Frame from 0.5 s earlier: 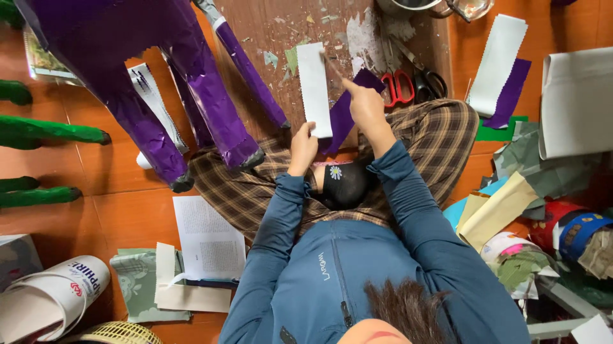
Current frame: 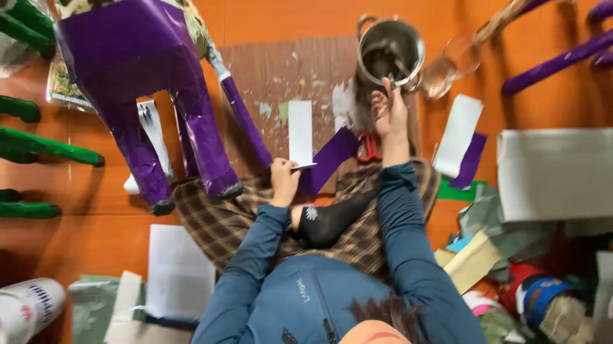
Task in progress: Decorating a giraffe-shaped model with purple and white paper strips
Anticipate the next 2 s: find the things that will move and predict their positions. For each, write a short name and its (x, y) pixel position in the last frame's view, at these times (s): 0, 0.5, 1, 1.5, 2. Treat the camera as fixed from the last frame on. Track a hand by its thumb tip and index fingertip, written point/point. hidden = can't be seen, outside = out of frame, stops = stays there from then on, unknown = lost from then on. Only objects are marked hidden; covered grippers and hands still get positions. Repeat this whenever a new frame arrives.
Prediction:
purple paper strip with white back: (301, 134) (307, 140) (196, 86) outside (120, 1)
thin glue spreader stick: (391, 84) (401, 75) stops
left hand: (299, 172)/(298, 167) (299, 156)/(302, 153) (114, 136)/(115, 146) (51, 39)/outside (61, 46)/(46, 11)
right hand: (391, 82)/(380, 82) (308, 149)/(301, 138) (265, 46)/(264, 44) outside outside

